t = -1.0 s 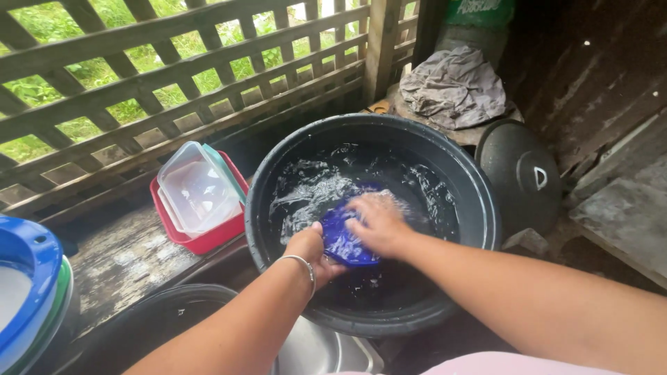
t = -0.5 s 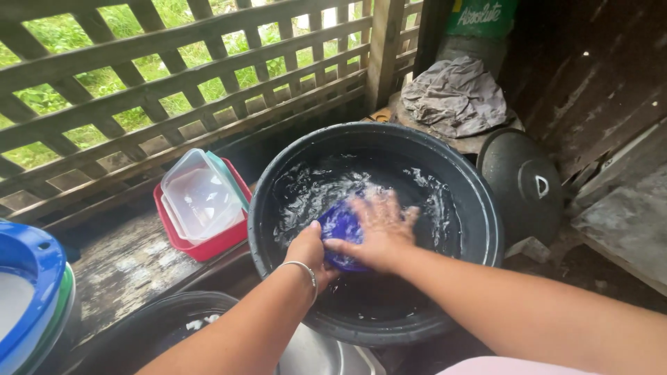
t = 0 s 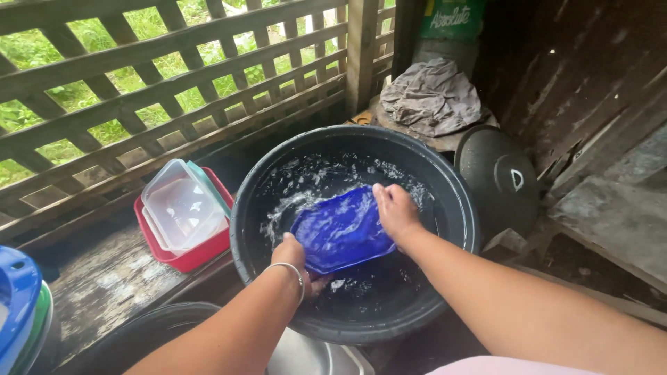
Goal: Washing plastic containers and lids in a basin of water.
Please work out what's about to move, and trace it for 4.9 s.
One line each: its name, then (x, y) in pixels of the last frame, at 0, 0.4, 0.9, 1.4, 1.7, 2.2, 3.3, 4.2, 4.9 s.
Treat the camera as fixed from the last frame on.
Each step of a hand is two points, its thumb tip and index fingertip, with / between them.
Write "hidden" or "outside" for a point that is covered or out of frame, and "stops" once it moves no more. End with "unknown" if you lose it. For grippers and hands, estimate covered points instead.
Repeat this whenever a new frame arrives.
dark blue octagonal plastic lid: (343, 229) (345, 218) (353, 235) (351, 229) (357, 220) (340, 239) (326, 217) (375, 172) (344, 230)
left hand: (281, 230)/(305, 242) (298, 218)/(311, 215) (297, 216)/(328, 209) (308, 204)/(333, 204) (304, 194)/(329, 203) (314, 247)/(300, 222) (284, 217)/(300, 214) (339, 245)/(333, 241) (323, 229)/(313, 221)
right hand: (375, 186)/(379, 202) (394, 184)/(373, 186) (311, 242)/(308, 216) (330, 195)/(341, 182) (384, 171)/(386, 196) (360, 229)/(373, 204) (331, 249)/(326, 252) (419, 159)/(425, 165) (374, 201)/(372, 203)

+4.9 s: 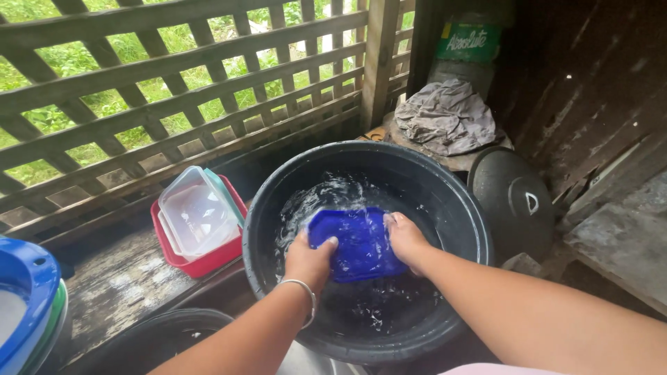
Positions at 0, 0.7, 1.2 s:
dark blue octagonal plastic lid: (356, 244) (274, 154) (208, 187)
left hand: (337, 242)/(327, 234) (191, 180)/(139, 157) (58, 267)/(14, 245)
right hand: (387, 217)/(384, 218) (306, 165)/(312, 156) (199, 201)/(205, 169)

